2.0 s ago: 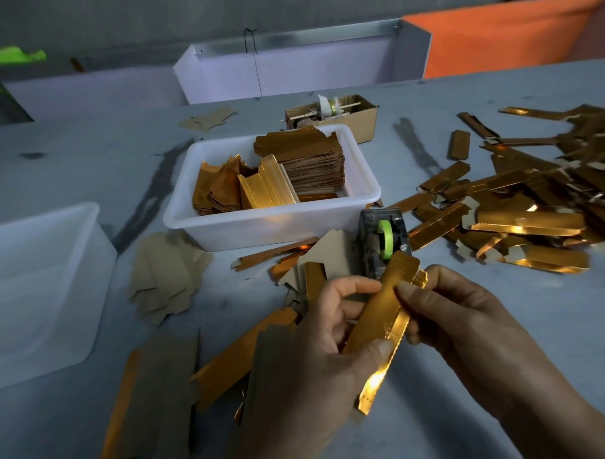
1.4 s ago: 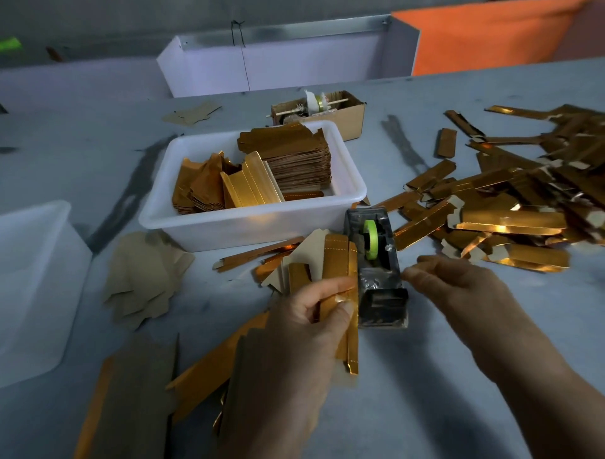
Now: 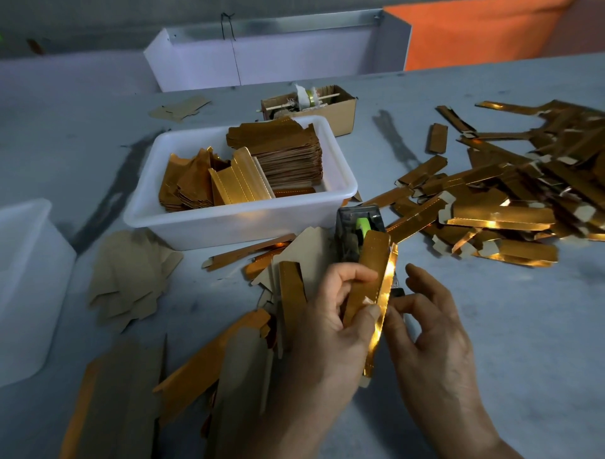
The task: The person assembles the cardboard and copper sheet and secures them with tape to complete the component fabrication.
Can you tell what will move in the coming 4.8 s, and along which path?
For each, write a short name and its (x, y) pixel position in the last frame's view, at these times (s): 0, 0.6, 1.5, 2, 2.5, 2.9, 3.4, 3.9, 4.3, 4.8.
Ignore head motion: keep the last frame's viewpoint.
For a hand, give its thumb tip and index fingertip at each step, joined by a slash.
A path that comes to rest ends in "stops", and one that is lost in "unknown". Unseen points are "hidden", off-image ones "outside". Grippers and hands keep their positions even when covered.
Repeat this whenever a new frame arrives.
gold foil cardboard sleeve: (372, 301) (370, 301) (371, 303) (367, 300) (366, 292) (361, 326) (441, 247) (495, 228) (493, 233) (493, 233)
gold foil cardboard sleeve: (292, 298) (292, 298) (292, 298) (292, 298) (292, 298) (292, 298) (292, 298) (291, 307) (314, 285) (326, 304)
left hand: (385, 302)/(388, 274) (381, 304)/(396, 282) (387, 305)/(396, 266) (376, 304)/(394, 279) (364, 301)/(389, 292) (359, 311)/(374, 297) (289, 280)/(275, 262) (301, 298)/(282, 287) (325, 293)/(313, 298) (337, 295)/(340, 232)
right hand: (378, 306)/(374, 313) (390, 309)/(383, 316) (382, 305)/(393, 245) (367, 301)/(389, 270) (361, 312)/(381, 283) (383, 324)/(399, 313) (458, 239)/(438, 254) (496, 221)/(515, 209) (318, 332)/(317, 291) (321, 313)/(319, 263)

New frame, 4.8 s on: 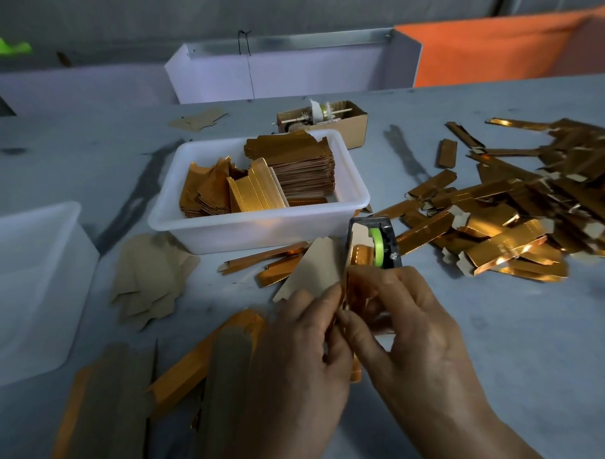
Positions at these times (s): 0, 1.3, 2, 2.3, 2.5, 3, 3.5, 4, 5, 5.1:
gold foil cardboard sleeve: (355, 298) (357, 291) (346, 304) (359, 318) (367, 327) (378, 332) (383, 321) (373, 358) (367, 313) (368, 313)
left hand: (352, 299)/(357, 240) (358, 338)/(355, 319) (337, 302)/(340, 302) (349, 313)/(344, 312) (359, 317)/(352, 318) (362, 322)/(356, 325) (394, 349)/(383, 355) (369, 339)/(365, 348) (362, 315)/(365, 309) (363, 316)/(365, 312)
right hand: (338, 315)/(336, 268) (353, 314)/(360, 312) (352, 305)/(354, 309) (369, 325)/(370, 293) (369, 324)/(357, 296) (365, 322)/(358, 303) (378, 309)/(359, 310) (386, 293)/(368, 289) (391, 270)/(387, 277) (399, 281)/(397, 293)

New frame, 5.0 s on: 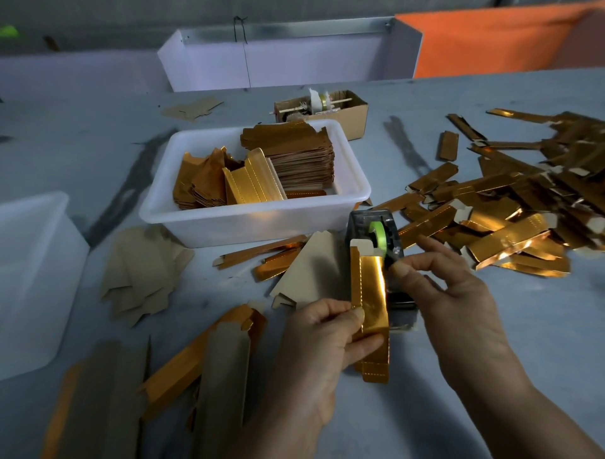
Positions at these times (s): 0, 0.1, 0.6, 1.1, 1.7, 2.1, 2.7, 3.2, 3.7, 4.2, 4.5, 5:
gold foil cardboard sleeve: (371, 310) (371, 311) (384, 292) (395, 297) (401, 310) (400, 314) (412, 324) (421, 312) (418, 309) (478, 231) (495, 237) (495, 237)
cardboard blank with gold foil side: (317, 271) (317, 271) (317, 271) (317, 271) (317, 271) (317, 271) (317, 271) (317, 271) (317, 271) (317, 271) (319, 283) (323, 255)
left hand: (363, 311)/(366, 305) (364, 313)/(366, 308) (372, 291)/(379, 293) (380, 283)/(386, 281) (384, 308)/(391, 303) (391, 314)/(393, 304) (402, 319)/(413, 322) (403, 312)/(414, 312) (392, 309)/(404, 306) (297, 257)/(288, 244) (302, 284)/(291, 279) (289, 261)/(293, 262)
right hand: (393, 265)/(390, 272) (401, 276)/(400, 289) (397, 307)/(396, 319) (399, 318)/(399, 325) (434, 343)/(407, 325) (400, 327)/(409, 247) (396, 323)/(414, 253) (395, 321)/(431, 242) (416, 342)/(402, 297) (499, 224)/(485, 230) (458, 278)/(451, 262) (428, 303)/(405, 285)

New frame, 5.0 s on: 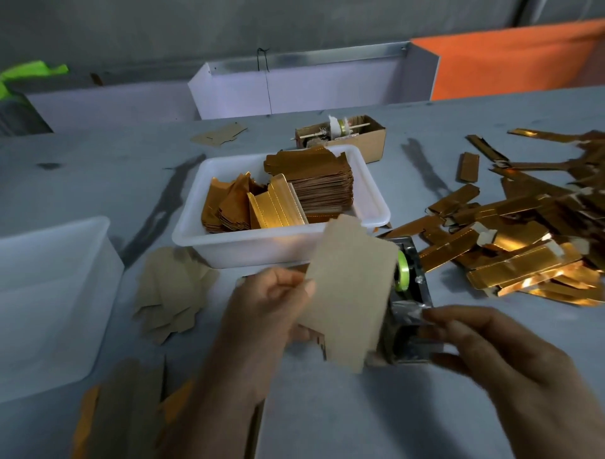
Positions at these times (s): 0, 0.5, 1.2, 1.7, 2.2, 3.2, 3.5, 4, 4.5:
cardboard blank with gold foil side: (348, 289) (386, 334) (383, 335) (398, 333) (397, 326) (421, 369) (421, 366) (424, 366) (425, 340)
left hand: (312, 286)/(315, 288) (371, 317)/(378, 310) (373, 312)/(375, 306) (388, 317)/(390, 310) (398, 325)/(378, 300) (434, 376)/(428, 340) (397, 336)/(400, 323) (402, 338)/(413, 328) (375, 313)/(331, 269)
right hand: (451, 333)/(427, 314) (411, 351)/(395, 334) (411, 358)/(409, 344) (413, 346)/(424, 346) (419, 367)/(422, 347) (434, 318)/(407, 301) (437, 321)/(407, 301) (442, 326)/(412, 306) (466, 312)/(455, 301)

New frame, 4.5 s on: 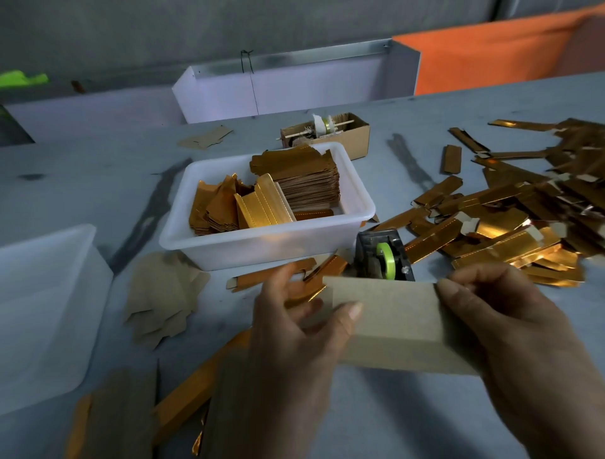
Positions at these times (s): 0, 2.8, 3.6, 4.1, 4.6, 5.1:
cardboard blank with gold foil side: (402, 324) (388, 369) (390, 349) (408, 359) (410, 358) (398, 339)
left hand: (360, 303)/(317, 263) (371, 336)/(377, 335) (394, 350)/(398, 328) (384, 327)/(397, 316) (385, 328)/(375, 335) (371, 329)/(370, 300)
right hand: (446, 296)/(436, 288) (395, 319)/(370, 299) (401, 315)/(395, 256) (417, 328)/(412, 289) (458, 305)/(399, 285) (476, 339)/(421, 292)

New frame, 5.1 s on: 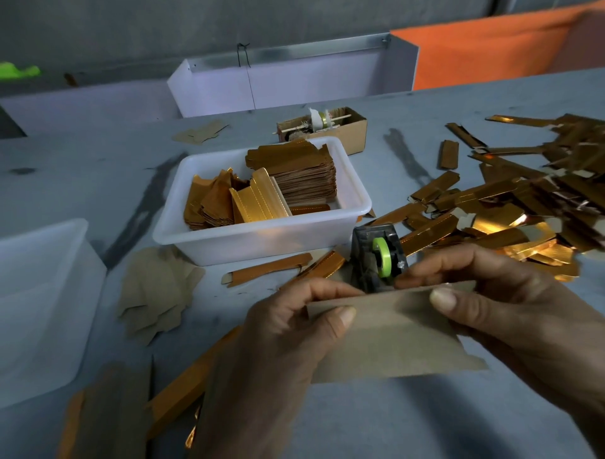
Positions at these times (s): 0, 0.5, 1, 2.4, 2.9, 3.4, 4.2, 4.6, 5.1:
cardboard blank with gold foil side: (392, 333) (380, 322) (374, 325) (370, 312) (384, 309) (377, 332) (373, 328) (341, 315) (390, 305)
left hand: (365, 323)/(365, 294) (349, 307)/(378, 268) (362, 307)/(380, 274) (360, 342)/(351, 292) (381, 339)/(362, 338) (375, 357)/(365, 359) (359, 339)/(366, 333) (332, 319)/(344, 320) (379, 309)/(385, 307)
right hand: (471, 332)/(416, 286) (453, 355)/(402, 300) (399, 339)/(389, 312) (363, 284)/(355, 283) (381, 284)/(360, 275) (385, 291)/(362, 285) (426, 261)/(392, 272) (405, 291)/(400, 304) (404, 281)/(391, 290)

